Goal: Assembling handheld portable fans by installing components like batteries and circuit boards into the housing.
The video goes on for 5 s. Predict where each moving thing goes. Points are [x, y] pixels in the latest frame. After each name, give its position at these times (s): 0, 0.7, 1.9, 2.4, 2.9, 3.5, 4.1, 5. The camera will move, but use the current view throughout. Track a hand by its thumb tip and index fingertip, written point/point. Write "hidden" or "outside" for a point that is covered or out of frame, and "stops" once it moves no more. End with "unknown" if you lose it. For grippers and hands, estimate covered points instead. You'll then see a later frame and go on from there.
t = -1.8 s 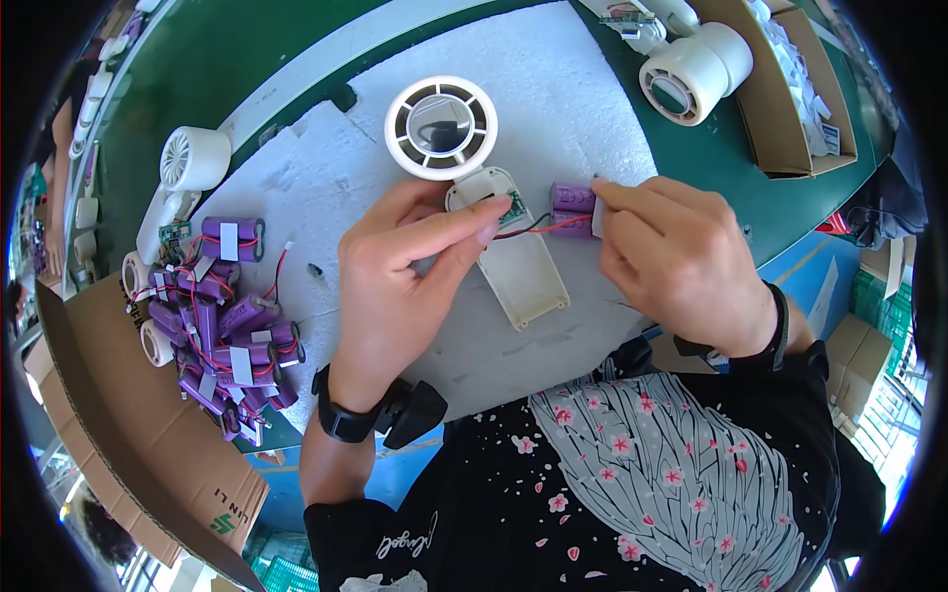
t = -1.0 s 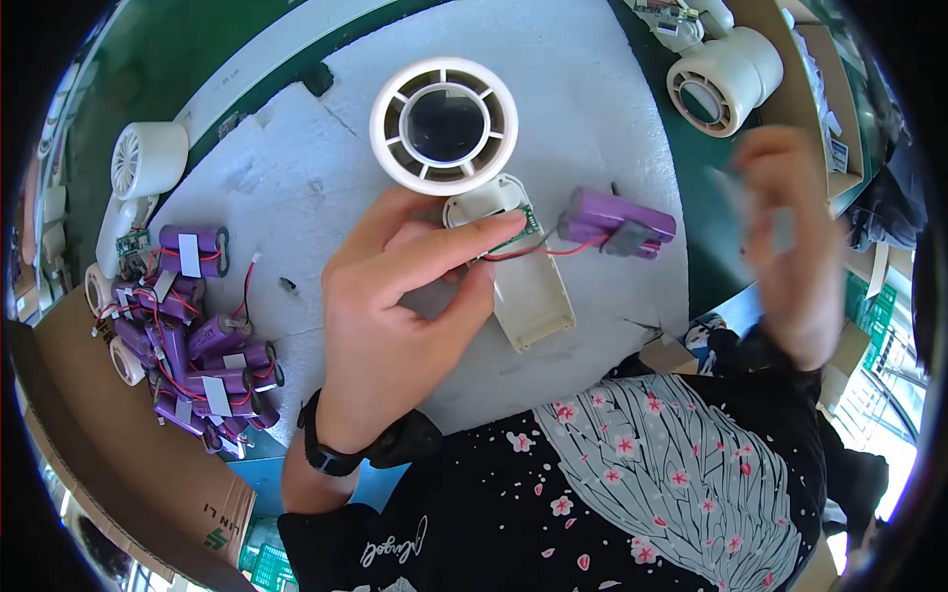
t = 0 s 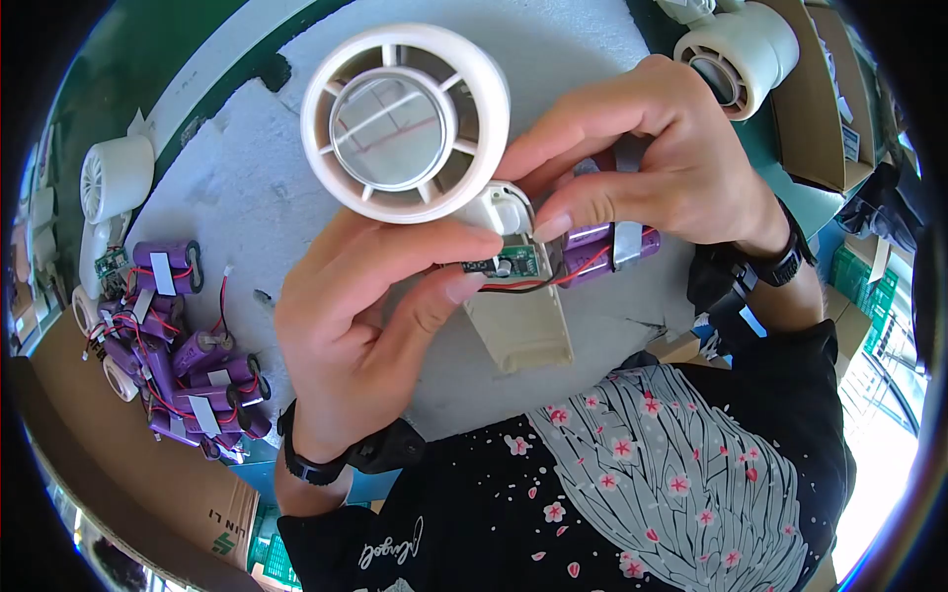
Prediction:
white handheld fan with open handle and circuit board: [459, 200] [462, 199] [463, 201] [430, 181] [427, 186] [418, 177] [386, 156] [409, 138]
purple two-cell battery pack: [607, 246] [603, 248] [597, 252] [585, 237] [583, 233] [549, 232] [556, 224] [572, 256]
left hand: [472, 275]/[479, 235] [474, 273]/[483, 240] [475, 282]/[470, 241] [438, 256]/[430, 200] [441, 256]/[437, 210] [431, 232]/[424, 193] [395, 238]/[409, 169] [404, 215]/[404, 158]
right hand: [542, 230]/[492, 174] [551, 230]/[512, 177] [547, 232]/[507, 180] [526, 191]/[470, 151] [521, 203]/[457, 156] [526, 224]/[457, 153] [559, 263]/[500, 192] [616, 358]/[487, 183]

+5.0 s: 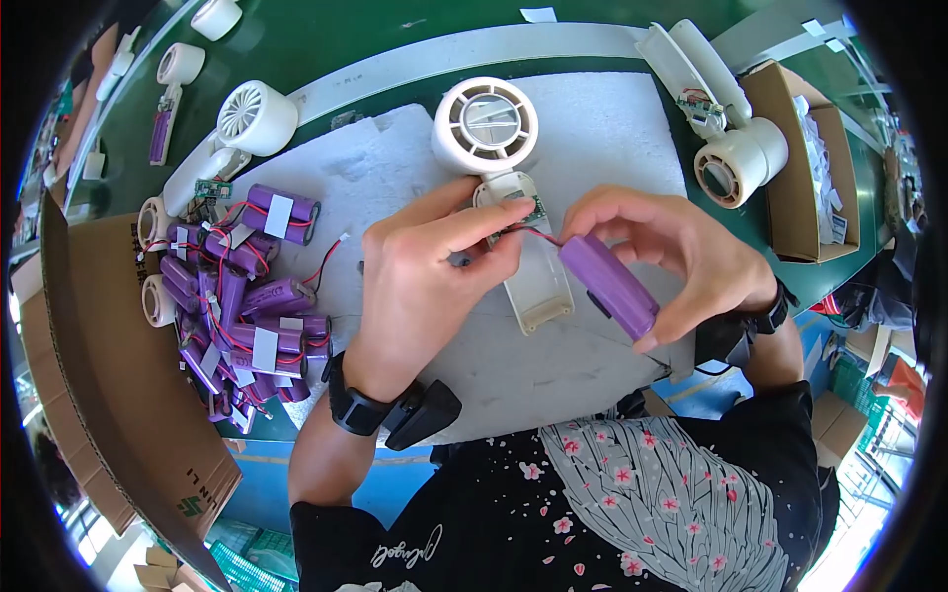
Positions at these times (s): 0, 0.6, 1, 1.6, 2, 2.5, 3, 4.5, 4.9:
white handheld fan with open handle and circuit board: [505, 189] [492, 200] [496, 199] [496, 203] [498, 222] [445, 36] outside stops
purple two-cell battery pack: [609, 287] [551, 289] [551, 279] [549, 271] [562, 266] [508, 75] outside stops
white handheld fan with open handle and circuit board: [708, 126] [708, 126] [708, 126] [708, 126] [708, 126] [708, 126] [698, 125] [548, 179] [555, 206]
purple two-cell battery pack: [281, 213] [281, 213] [281, 213] [281, 213] [281, 213] [281, 213] [262, 211] [649, 182] [619, 260]
left hand: [499, 237]/[515, 196] [500, 241]/[525, 201] [503, 245]/[526, 198] [532, 267]/[537, 198] [539, 269]/[545, 196] [502, 203]/[478, 114] [355, 201]/[338, 173] [532, 259]/[538, 218] [498, 250]/[520, 225]
right hand: [636, 354]/[564, 225] [561, 337]/[543, 269] [559, 327]/[561, 291] [553, 323]/[533, 233] [568, 326]/[544, 254] [525, 127]/[512, 55] [689, 79]/[677, 46] [595, 195]/[608, 169] [577, 256]/[589, 233]

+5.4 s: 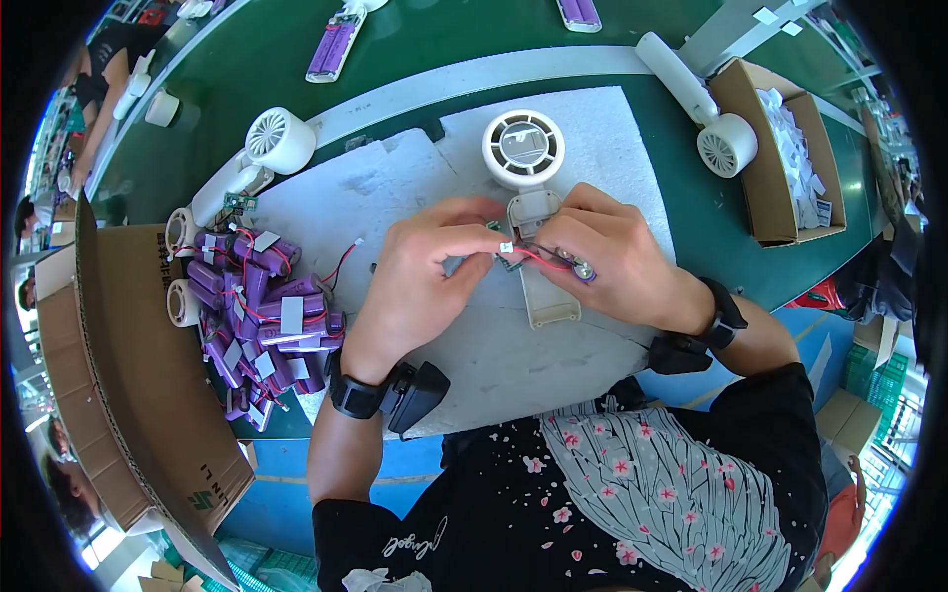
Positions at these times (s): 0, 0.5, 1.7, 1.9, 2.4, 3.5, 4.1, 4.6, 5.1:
purple two-cell battery pack: [578, 266] [580, 266] hidden hidden [605, 243] [597, 250] [599, 241] [598, 246] [594, 240]
left hand: [486, 260]/[510, 238] [513, 266]/[513, 239] [520, 257]/[519, 242] [523, 258]/[521, 238] [520, 258]/[523, 231] [506, 262]/[511, 218] [507, 262]/[508, 219] [505, 263]/[506, 217] [509, 262]/[524, 208]
right hand: [543, 263]/[547, 247] [538, 264]/[541, 248] [548, 263]/[547, 254] [553, 249]/[541, 245] [554, 256]/[542, 244] [551, 261]/[545, 253] [552, 254]/[548, 250] [550, 257]/[549, 251] [548, 254]/[537, 225]

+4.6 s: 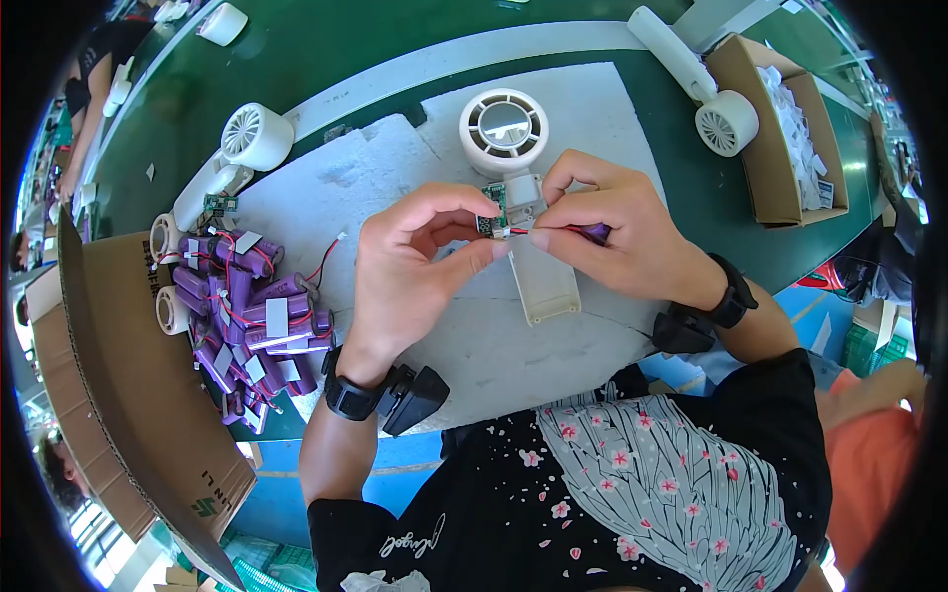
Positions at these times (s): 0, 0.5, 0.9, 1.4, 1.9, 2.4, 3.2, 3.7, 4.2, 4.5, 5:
purple two-cell battery pack: [595, 232] [590, 226] [581, 225] [582, 220] [581, 218] [590, 225] [588, 232] [590, 237] [598, 218] [609, 244] [594, 198]
left hand: [496, 252]/[496, 203] [501, 250]/[515, 193] [507, 239]/[508, 184] [501, 233]/[509, 200] [507, 236]/[507, 196] [517, 248]/[515, 194] [517, 247]/[518, 192] [520, 242]/[519, 190] [507, 230]/[541, 204] [518, 235]/[542, 198] [510, 218]/[529, 184]
right hand: [544, 244]/[542, 237] [541, 240]/[529, 211] [534, 235]/[527, 188] [531, 227]/[521, 179] [531, 222]/[520, 177] [545, 226]/[539, 192] [545, 227]/[538, 202] [551, 228]/[542, 200] [560, 232]/[560, 204] [591, 262]/[563, 202] [613, 197]/[616, 175]

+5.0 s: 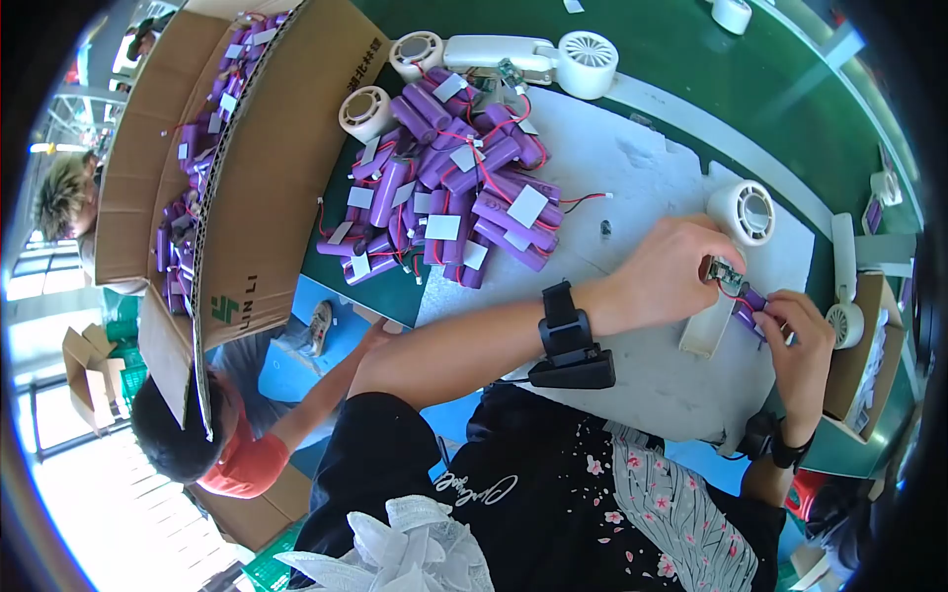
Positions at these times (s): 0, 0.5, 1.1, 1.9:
left hand: [705, 282]/[733, 271] [715, 282]/[739, 272] [698, 281]/[726, 268] [685, 273]/[714, 258]
right hand: [762, 319]/[773, 307] [765, 332]/[770, 321] [756, 334]/[762, 327] [843, 342]/[857, 319]

